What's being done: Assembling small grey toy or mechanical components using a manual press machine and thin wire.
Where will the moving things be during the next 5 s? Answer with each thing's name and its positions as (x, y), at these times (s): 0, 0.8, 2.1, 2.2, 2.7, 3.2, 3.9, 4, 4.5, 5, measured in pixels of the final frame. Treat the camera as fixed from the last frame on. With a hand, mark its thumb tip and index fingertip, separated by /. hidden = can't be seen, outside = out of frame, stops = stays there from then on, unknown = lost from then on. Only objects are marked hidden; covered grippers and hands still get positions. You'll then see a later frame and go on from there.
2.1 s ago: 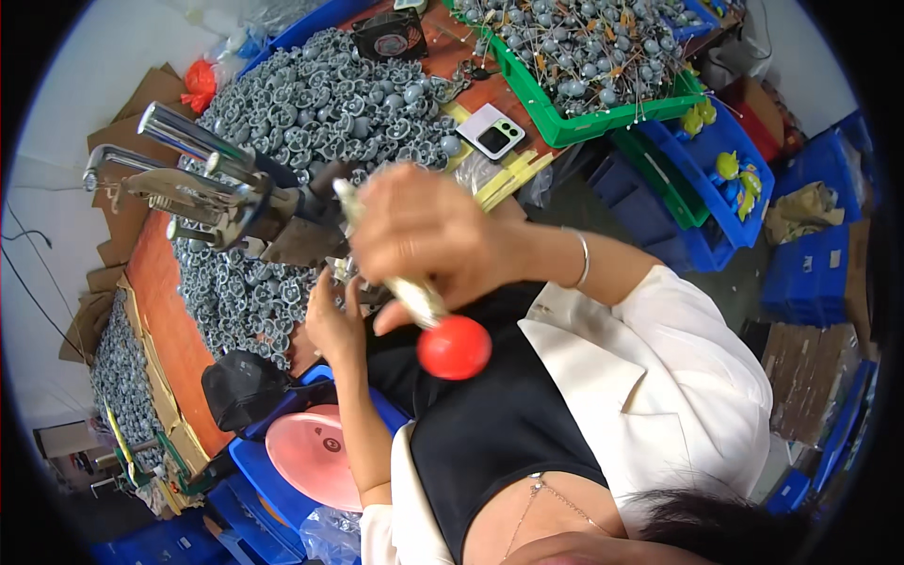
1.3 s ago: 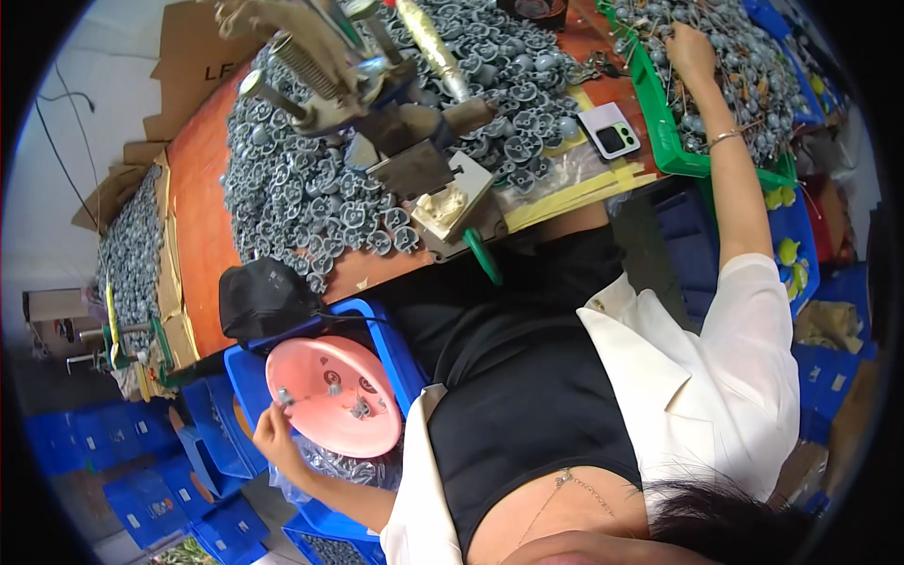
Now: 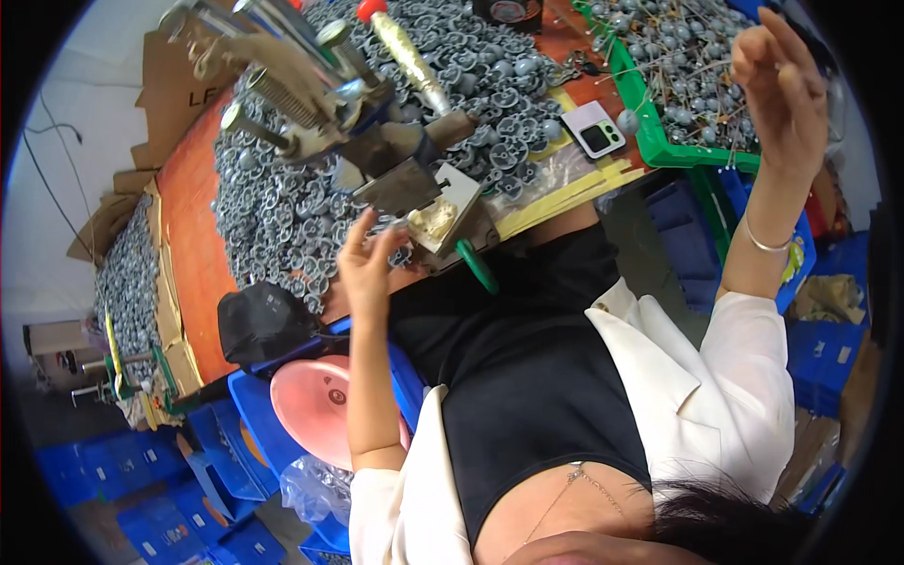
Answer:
thin wire with grey ball: (678, 99) (533, 299) (482, 251) (476, 257) (468, 264) (476, 264) (491, 272) (490, 272) (482, 281) (479, 290)
grey plastic half shell: (400, 256) hidden (434, 216) stops
small grey plastic part: hidden hidden (328, 221) (387, 248) (450, 255) (473, 262) (478, 273) (474, 269) (472, 282) (469, 288)
left hand: (392, 230)/(378, 211) (446, 225)/(416, 216) (338, 228)/(332, 218) (385, 252)/(385, 238) (449, 266)/(445, 249) (464, 272)/(469, 258) (487, 281)/(482, 256) (477, 278)/(473, 253) (470, 282)/(467, 265) (465, 290)/(467, 274)
right hand: (815, 91)/(796, 40) (530, 307)/(522, 307) (489, 261)/(494, 267) (485, 262)/(490, 266) (479, 273)/(495, 274) (482, 276)/(494, 274) (503, 276)/(504, 269) (505, 275)/(504, 266) (485, 285)/(473, 271) (483, 295)/(467, 267)

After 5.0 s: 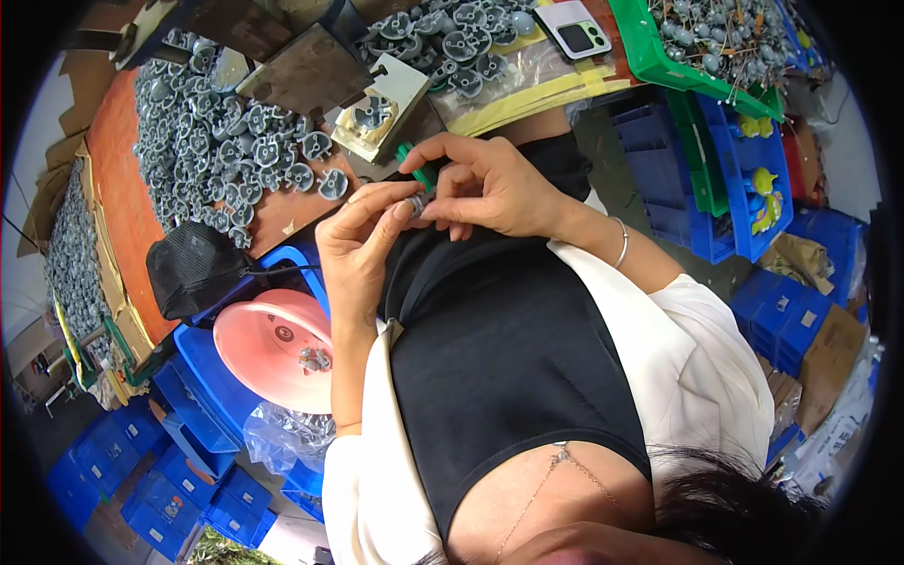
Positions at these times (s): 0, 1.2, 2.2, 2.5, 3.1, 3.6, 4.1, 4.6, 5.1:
thin wire with grey ball: (429, 206) (448, 202) (447, 196) (462, 189) (462, 194) (464, 190) (460, 176) (463, 181) (450, 181)
small grey plastic part: (417, 205) (440, 192) (425, 199) (425, 183) (433, 194) (425, 173) (424, 166) (434, 178) (433, 178)
left hand: (412, 207)/(414, 187) (419, 219)/(430, 201) (405, 209)/(403, 198) (399, 209)/(399, 195) (421, 206)/(419, 193) (397, 199)/(398, 182) (406, 190)/(404, 173) (420, 189)/(416, 173) (440, 194)/(426, 166)
right hand: (435, 213)/(414, 177) (454, 207)/(432, 181) (443, 188)/(430, 188) (452, 162)/(436, 164) (452, 175)/(438, 175) (452, 167)/(437, 155) (456, 140)/(437, 145) (455, 158)/(442, 159) (454, 161)/(432, 150)

